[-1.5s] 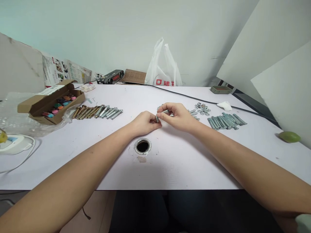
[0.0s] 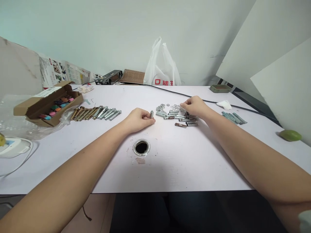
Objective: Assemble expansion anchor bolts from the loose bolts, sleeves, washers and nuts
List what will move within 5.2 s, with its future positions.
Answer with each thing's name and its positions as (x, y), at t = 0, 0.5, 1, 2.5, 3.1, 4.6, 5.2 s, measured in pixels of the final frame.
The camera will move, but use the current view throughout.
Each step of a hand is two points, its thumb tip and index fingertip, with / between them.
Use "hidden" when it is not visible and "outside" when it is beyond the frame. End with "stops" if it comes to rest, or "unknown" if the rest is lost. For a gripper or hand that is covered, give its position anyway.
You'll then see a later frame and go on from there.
small steel washer: hidden (156, 109) (157, 105) (149, 113) (149, 113) hidden hidden
right hand: (180, 106)/(186, 110) (156, 110)/(158, 111) (157, 106)/(159, 109) (149, 111)/(156, 115) (151, 112)/(158, 117) (194, 107)/(200, 111) (192, 108)/(198, 111)

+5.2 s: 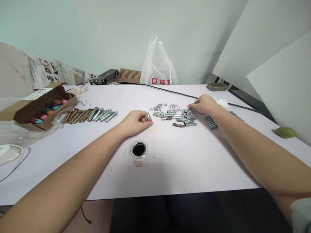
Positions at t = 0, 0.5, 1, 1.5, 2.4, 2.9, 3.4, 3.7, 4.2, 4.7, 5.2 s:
silver anchor bolt: (147, 117) (149, 118) (152, 120) (153, 119) (151, 119) (153, 119) (149, 118) (117, 103) (111, 117) (112, 117) (113, 118)
steel hex nut: (189, 106) (185, 102) (152, 117) (153, 116) hidden hidden hidden hidden hidden hidden hidden
silver anchor bolt: hidden hidden hidden hidden hidden hidden hidden hidden hidden (205, 122) (163, 121)
left hand: (154, 123)/(150, 124) (154, 124)/(150, 125) (157, 126)/(153, 128) (157, 126)/(153, 128) (157, 126)/(154, 127) (157, 126)/(154, 127) (153, 124)/(148, 127) (125, 109)/(112, 114) (113, 114)/(103, 117) (129, 108)/(124, 113) (165, 120)/(161, 129)
right hand: (189, 108)/(195, 110) (183, 104)/(188, 108) (151, 113)/(151, 118) (154, 111)/(153, 117) (163, 103)/(167, 125) (166, 101)/(169, 123) (172, 99)/(179, 119) (184, 97)/(190, 112) (199, 97)/(206, 106) (208, 127)/(216, 123) (166, 126)/(169, 129)

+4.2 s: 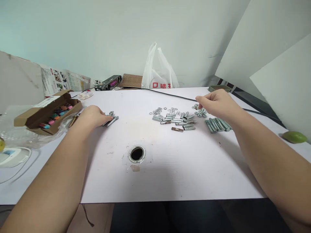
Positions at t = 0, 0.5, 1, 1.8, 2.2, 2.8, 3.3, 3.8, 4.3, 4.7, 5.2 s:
silver anchor bolt: hidden (205, 126) (161, 126) (151, 121) stops
tarnished metal sleeve: (177, 129) (177, 129) (172, 127) (163, 122) (153, 117) (150, 117) hidden hidden hidden hidden hidden
small steel washer: hidden hidden hidden hidden hidden hidden (165, 112) (161, 114) (150, 118) hidden hidden
left hand: (114, 119)/(105, 121) (129, 113)/(125, 117) (162, 125)/(159, 134) (155, 125)/(150, 128) (154, 126)/(149, 129) stops
right hand: (197, 101)/(205, 111) (209, 132)/(217, 128) (164, 131)/(167, 134) (162, 122)/(163, 123) (157, 117)/(153, 118) (152, 118)/(148, 112) (165, 115)/(164, 116) (162, 115)/(164, 117) (150, 118)/(157, 123) (169, 106)/(171, 110) (173, 114)/(176, 115)

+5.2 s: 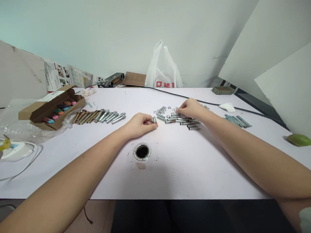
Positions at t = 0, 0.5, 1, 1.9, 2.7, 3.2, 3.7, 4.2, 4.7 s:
small spring washer: (177, 111) (169, 107) (176, 114) (154, 116) hidden hidden hidden hidden hidden
steel hex nut: hidden hidden hidden hidden (200, 114) (159, 116) (158, 119) stops
right hand: (177, 113)/(180, 114) (171, 108)/(179, 111) (176, 115)/(180, 116) (153, 115)/(164, 122) (200, 115)/(201, 114) (164, 118)/(160, 116) (158, 122)/(156, 119) (163, 110)/(168, 122) (166, 107)/(170, 128)

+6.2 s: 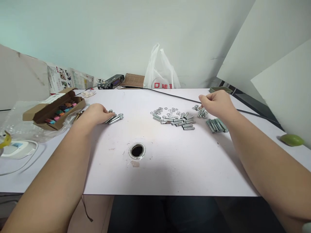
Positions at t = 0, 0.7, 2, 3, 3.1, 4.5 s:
silver anchor bolt: hidden (204, 124) (152, 121) (154, 123) (155, 123) (152, 121)
silver metal sleeve: hidden hidden (159, 116) (154, 121) (155, 120) hidden
left hand: (117, 114)/(107, 119) (132, 114)/(130, 115) (157, 126)/(156, 127) (158, 128)/(157, 129) (157, 128)/(158, 128) (157, 128)/(155, 128)
right hand: (202, 100)/(210, 107) (206, 126)/(214, 124) (159, 114)/(160, 121) (153, 118)/(154, 120) (151, 120)/(151, 120) (172, 112)/(172, 113)

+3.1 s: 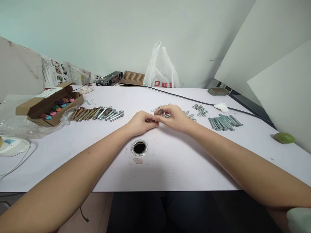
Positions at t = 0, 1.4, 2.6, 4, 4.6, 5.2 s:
small steel washer: hidden hidden (170, 113) (155, 117) hidden hidden
right hand: (155, 118)/(154, 117) (173, 110)/(173, 112) (170, 114)/(172, 117) (155, 116)/(154, 116) (199, 106)/(199, 108) (194, 109)/(195, 109)

